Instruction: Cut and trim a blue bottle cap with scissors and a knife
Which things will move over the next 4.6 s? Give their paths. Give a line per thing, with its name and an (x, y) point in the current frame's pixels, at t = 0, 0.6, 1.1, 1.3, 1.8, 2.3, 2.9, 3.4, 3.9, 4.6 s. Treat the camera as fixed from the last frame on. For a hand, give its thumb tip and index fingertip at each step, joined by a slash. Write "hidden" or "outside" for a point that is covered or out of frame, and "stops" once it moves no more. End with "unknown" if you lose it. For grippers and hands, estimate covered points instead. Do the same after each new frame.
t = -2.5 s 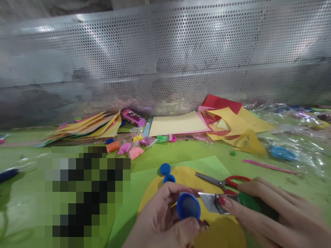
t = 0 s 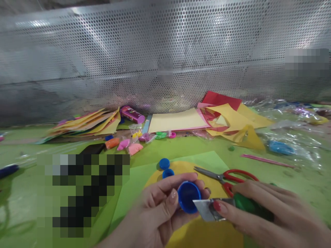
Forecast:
blue bottle cap: (189, 197) (194, 203) (195, 207) (196, 206) (196, 204) (194, 213) (193, 211) (207, 226) (204, 211) (204, 212)
green-handled utility knife: (236, 208) (236, 213) (238, 219) (237, 217) (239, 196) (237, 192) (249, 204) (256, 234) (243, 227) hidden
left hand: (188, 192)/(195, 178) (193, 196)/(198, 180) (194, 200)/(200, 182) (195, 203)/(200, 185) (195, 197)/(199, 183) (189, 198)/(203, 188) (194, 187)/(207, 196) (206, 197)/(214, 207) (223, 217)/(216, 197) (225, 221)/(222, 205)
right hand: (254, 212)/(222, 199) (255, 219)/(228, 211) (261, 245)/(228, 223) (254, 223)/(230, 212) (255, 209)/(226, 193) (248, 198)/(214, 183) (249, 201)/(222, 176) (239, 215)/(219, 210) (243, 218)/(221, 217) unknown

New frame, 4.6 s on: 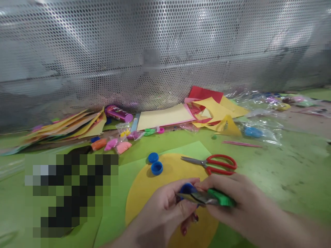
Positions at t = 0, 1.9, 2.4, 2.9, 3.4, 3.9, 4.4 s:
blue bottle cap: (188, 192) (192, 197) (194, 205) (200, 217) (193, 212) (195, 220) (200, 224)
green-handled utility knife: hidden (215, 202) (217, 229) outside (232, 237) (231, 237) (235, 241)
left hand: (204, 195)/(204, 185) (208, 201)/(201, 213) (213, 204)/(210, 217) (215, 219)/(223, 212) (206, 224)/(206, 193) (206, 226)/(205, 191) (217, 237)/(218, 212)

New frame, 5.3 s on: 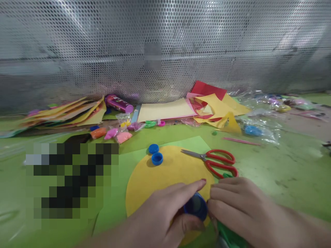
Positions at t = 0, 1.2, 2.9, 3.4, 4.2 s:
blue bottle cap: (195, 207) (193, 202) (178, 175) (177, 173) (175, 170)
green-handled utility knife: (229, 230) (275, 196) (211, 181) (215, 179) (210, 171)
left hand: (208, 213)/(209, 182) (203, 205)/(207, 186) (181, 175)/(182, 173) unknown
right hand: (230, 227)/(220, 232) (229, 183)/(229, 194) (202, 191)/(205, 176) (212, 185)/(209, 171) (213, 173)/(208, 166)

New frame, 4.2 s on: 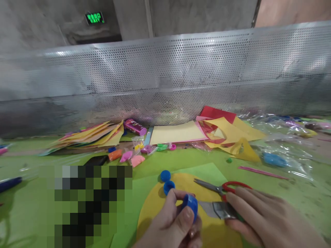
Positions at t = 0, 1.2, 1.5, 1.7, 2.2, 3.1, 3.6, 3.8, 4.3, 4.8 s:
blue bottle cap: (190, 207) (194, 218) (200, 223) (204, 229) (205, 228) (207, 234) (209, 234) (211, 240) (214, 244) (212, 241)
green-handled utility knife: (229, 211) (242, 187) (232, 226) (235, 224) (230, 243) (231, 240) outside outside outside outside
left hand: (193, 203)/(190, 206) (202, 227)/(197, 211) (217, 232)/(202, 221) (219, 236)/(204, 224) (215, 243)/(204, 223) (224, 242)/(206, 230) outside/(209, 228) outside/(213, 231) outside/(212, 232) (226, 243)/(217, 235)
right hand: (232, 215)/(226, 204) (245, 190)/(235, 185) (220, 219)/(213, 220) (222, 222)/(210, 226) (230, 236)/(217, 241) (242, 244)/outside outside outside outside outside

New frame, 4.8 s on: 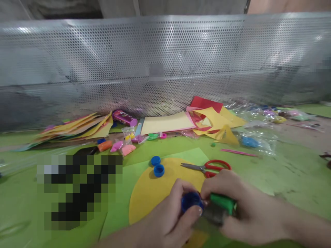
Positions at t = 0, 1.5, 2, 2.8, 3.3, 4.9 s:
blue bottle cap: (192, 203) (190, 205) (189, 196) (189, 199) (191, 205) hidden
green-handled utility knife: (217, 207) (215, 205) (213, 197) (221, 192) (213, 207) (208, 218)
left hand: (201, 202)/(197, 200) (204, 212)/(196, 205) (201, 199)/(191, 203) (202, 203)/(195, 203) (195, 220)/(191, 200) unknown
right hand: (217, 210)/(207, 210) (216, 210)/(206, 208) (212, 206)/(207, 212) (211, 199)/(213, 208) (217, 213)/(206, 217) (216, 222)/(204, 223)

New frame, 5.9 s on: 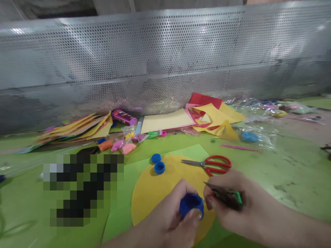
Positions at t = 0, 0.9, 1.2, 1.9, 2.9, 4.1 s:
blue bottle cap: (192, 206) (193, 207) (194, 209) (192, 198) (192, 204) (193, 201)
green-handled utility knife: (226, 196) (214, 211) (214, 221) (211, 198) (205, 217) (217, 209)
left hand: (203, 206)/(199, 208) (199, 226)/(195, 207) (203, 231)/(198, 206) (202, 204)/(201, 190) (189, 211)/(193, 196) (199, 213)/(204, 205)
right hand: (212, 204)/(220, 214) (220, 217)/(208, 216) (215, 216)/(207, 221) (210, 201)/(202, 205) (214, 214)/(206, 216) (206, 204)/(217, 216)

